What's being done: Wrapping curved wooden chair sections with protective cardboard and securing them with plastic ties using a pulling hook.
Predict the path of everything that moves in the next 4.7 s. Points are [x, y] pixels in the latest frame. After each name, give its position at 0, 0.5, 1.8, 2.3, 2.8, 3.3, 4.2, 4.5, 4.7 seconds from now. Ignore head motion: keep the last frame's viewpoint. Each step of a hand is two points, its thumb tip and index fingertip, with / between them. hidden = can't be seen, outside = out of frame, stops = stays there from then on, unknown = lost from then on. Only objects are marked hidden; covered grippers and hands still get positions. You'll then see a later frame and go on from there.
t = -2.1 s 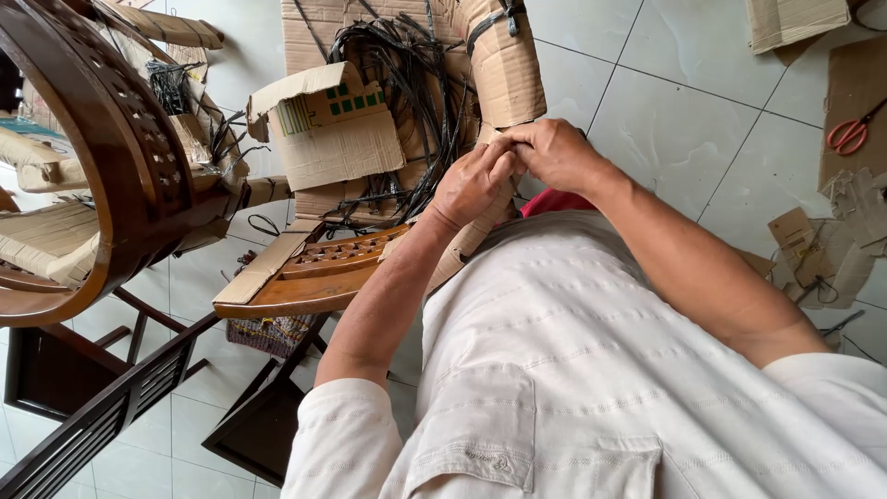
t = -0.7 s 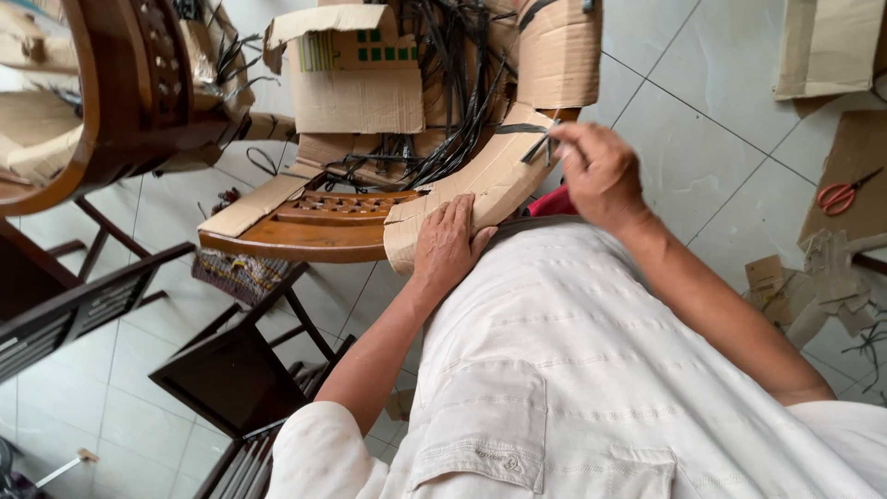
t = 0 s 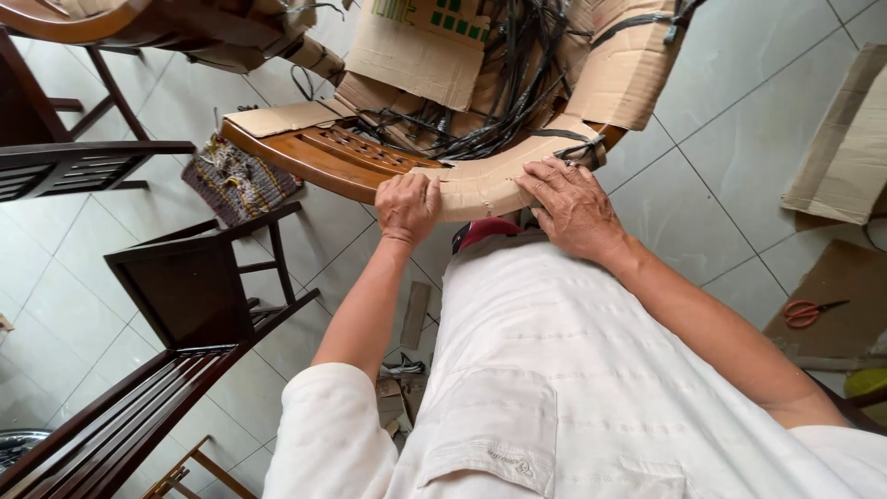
black plastic tie: hidden hidden hidden hidden [564, 83] [512, 43] [519, 254] [525, 266] [525, 267]
brown cardboard wrap piece: [492, 180] [506, 181] [464, 161] [468, 137] [470, 134] [474, 151] [509, 177] [515, 186] [511, 189]
left hand: [441, 180]/[426, 191] [439, 182]/[423, 193] [435, 178]/[430, 180] [422, 169]/[415, 175] [426, 170]/[421, 173] [430, 177]/[431, 166] [506, 169]/[494, 171] [512, 158]/[494, 141] [481, 168]/[473, 165]
right hand: [536, 213]/[520, 182] [545, 231]/[530, 192] [508, 150]/[507, 139] [565, 76]/[559, 82] [553, 92]/[553, 96] [507, 35]/[508, 43] [554, 265]/[548, 267] [569, 274]/[564, 279] [572, 275]/[569, 280]

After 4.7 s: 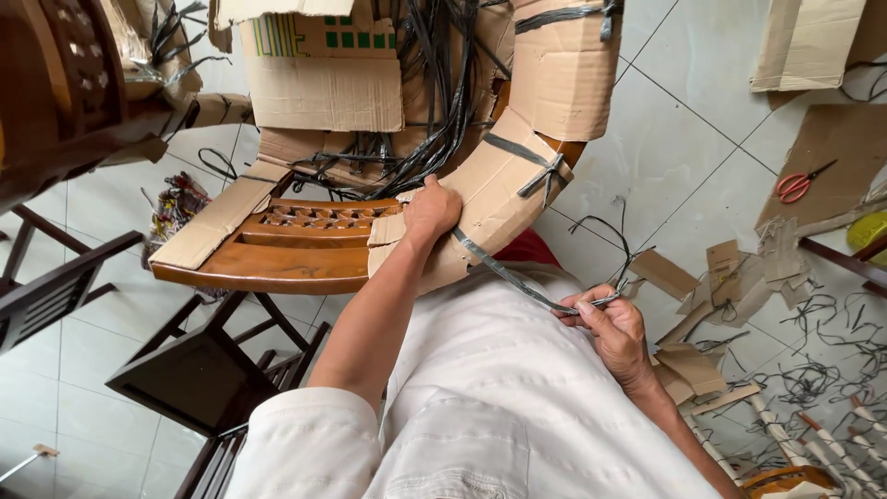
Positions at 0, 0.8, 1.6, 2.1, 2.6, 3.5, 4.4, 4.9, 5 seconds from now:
black plastic tie: [529, 291] [489, 280] [430, 263] [459, 249] [472, 233] [472, 246] [511, 244] [525, 195] [525, 219]
brown cardboard wrap piece: [485, 205] [477, 219] [442, 236] [499, 218] [505, 228] [485, 235] [511, 228] [529, 233] [529, 233]
left hand: [446, 191]/[435, 185] [472, 154]/[464, 159] [475, 166]/[464, 161] [488, 180]/[483, 176] [456, 259]/[477, 230] [478, 266]/[474, 217] [511, 255]/[506, 250] [504, 225]/[502, 229] [516, 229]/[514, 226]
right hand: [584, 302]/[581, 303] [553, 302]/[548, 307] [501, 190]/[517, 167] [537, 211]/[523, 209] [522, 227]/[512, 223] [473, 251]/[475, 246] [531, 220]/[525, 243] [583, 219]/[581, 232] [574, 242]/[568, 251]

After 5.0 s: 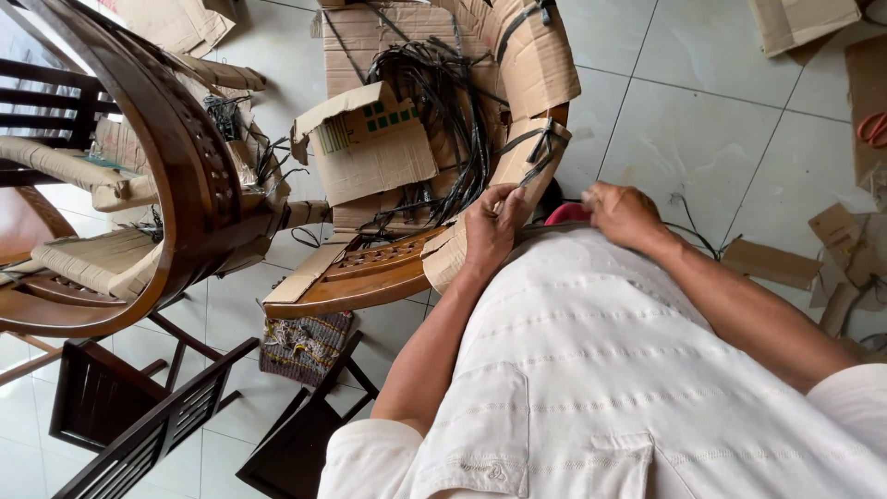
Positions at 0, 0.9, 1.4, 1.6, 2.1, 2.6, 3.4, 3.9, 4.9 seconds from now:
black plastic tie: [527, 180] [523, 194] [517, 199] [513, 196] [517, 211] [517, 205] [538, 214] [528, 192] [510, 191]
left hand: [521, 189]/[521, 191] [523, 201]/[516, 210] [517, 184]/[514, 196] [512, 184]/[515, 185] [522, 226]/[512, 209] [510, 207]/[500, 212] [531, 200]/[526, 207] [529, 206]/[521, 212] [529, 197]/[526, 199]
right hand: [588, 198]/[589, 211] [531, 200]/[527, 182] [523, 210]/[519, 193] [523, 211]/[523, 211] [523, 207]/[518, 215] [532, 199]/[524, 203] [557, 218]/[556, 233] [554, 160]/[544, 145] [532, 194]/[532, 201]

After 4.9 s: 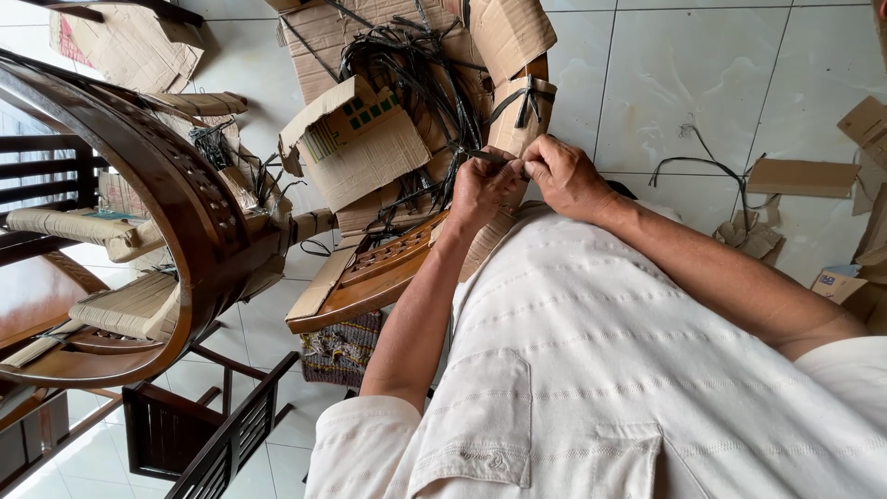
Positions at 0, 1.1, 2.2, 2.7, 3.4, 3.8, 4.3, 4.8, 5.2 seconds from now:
black plastic tie: [502, 159] [504, 156] [511, 154] [515, 160] [514, 168] stops
left hand: [522, 162]/[520, 164] [514, 155]/[509, 151] [513, 176]/[497, 134] [511, 175]/[511, 171] [520, 184]/[512, 176] [515, 181]/[511, 179] [511, 183]/[508, 180] [505, 191]/[497, 188] [495, 189]/[488, 196]

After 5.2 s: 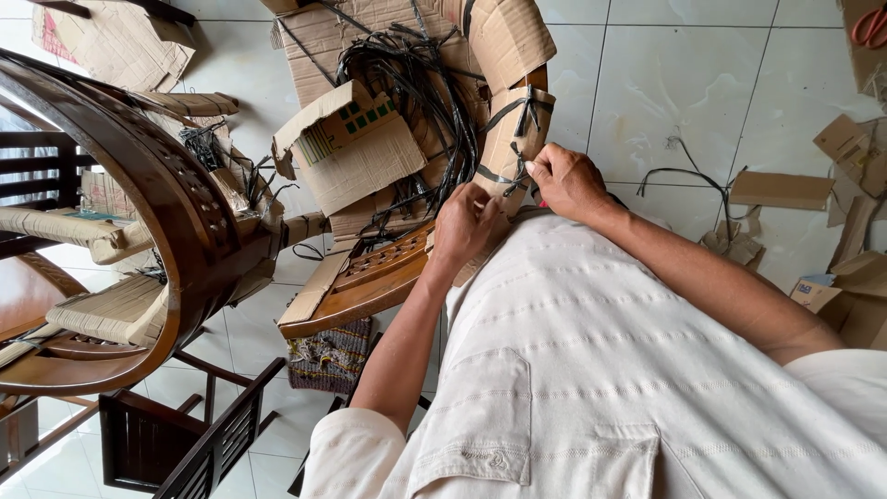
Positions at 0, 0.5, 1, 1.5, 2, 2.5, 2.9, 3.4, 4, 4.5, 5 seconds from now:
green-printed cardboard sheet: [351, 147] [351, 147] [351, 147] [351, 147] [351, 147] [351, 147] [363, 155] [359, 159] [369, 161] [353, 167] [363, 258]
left hand: [497, 199]/[489, 206] [421, 248]/[416, 262] [413, 246]/[412, 257] [372, 271]/[368, 277] [335, 275]/[340, 282] [333, 276]/[337, 279] [327, 278]/[331, 281] [328, 277]/[332, 282] [328, 281]/[331, 285] [327, 281]/[330, 287] [329, 283]/[315, 285]
right hand: [530, 164]/[539, 173] [517, 154]/[540, 152] [524, 142]/[547, 144] [532, 135]/[547, 143] [513, 169]/[548, 219] [369, 124]/[370, 117] [351, 99]/[351, 85] [359, 103]/[345, 98] [359, 112]/[364, 101] [334, 120]/[331, 118] [395, 298]/[374, 290]

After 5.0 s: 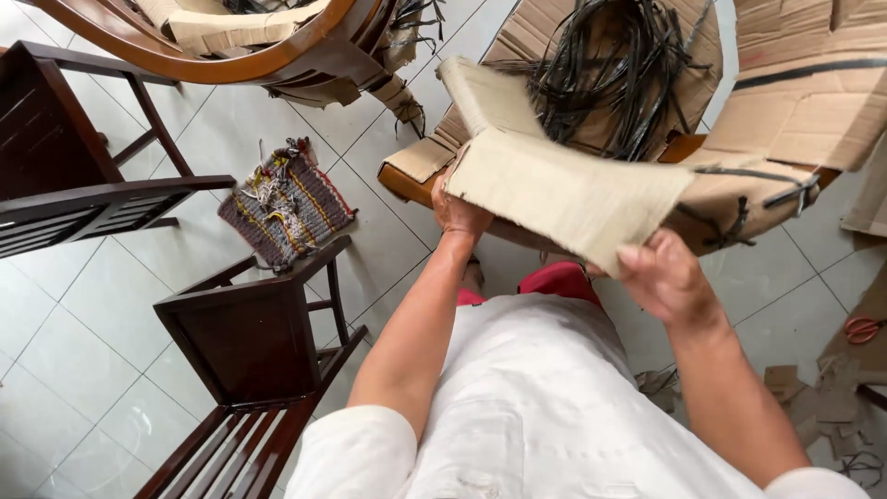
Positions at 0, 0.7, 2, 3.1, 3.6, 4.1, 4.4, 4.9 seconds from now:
green-printed cardboard sheet: [547, 180] [522, 239] [513, 205] [506, 202] [494, 219] [494, 209] [494, 207] [503, 205]
black plastic tie: hidden hidden hidden hidden hidden [552, 163] [542, 166] [584, 84]
left hand: [486, 171]/[471, 162] [442, 134]/[423, 132] [517, 246]/[520, 223] [544, 258]/[535, 226] [538, 258]/[529, 227] [532, 235]/[531, 218] [533, 229]/[531, 214] [536, 225]/[534, 217]
right hand: [621, 250]/[597, 225] [588, 344]/[577, 330] [627, 284]/[661, 252] [580, 258]/[576, 219] [545, 191]/[559, 201] [568, 178]/[563, 170] [562, 184]/[553, 178] [593, 97]/[586, 95]

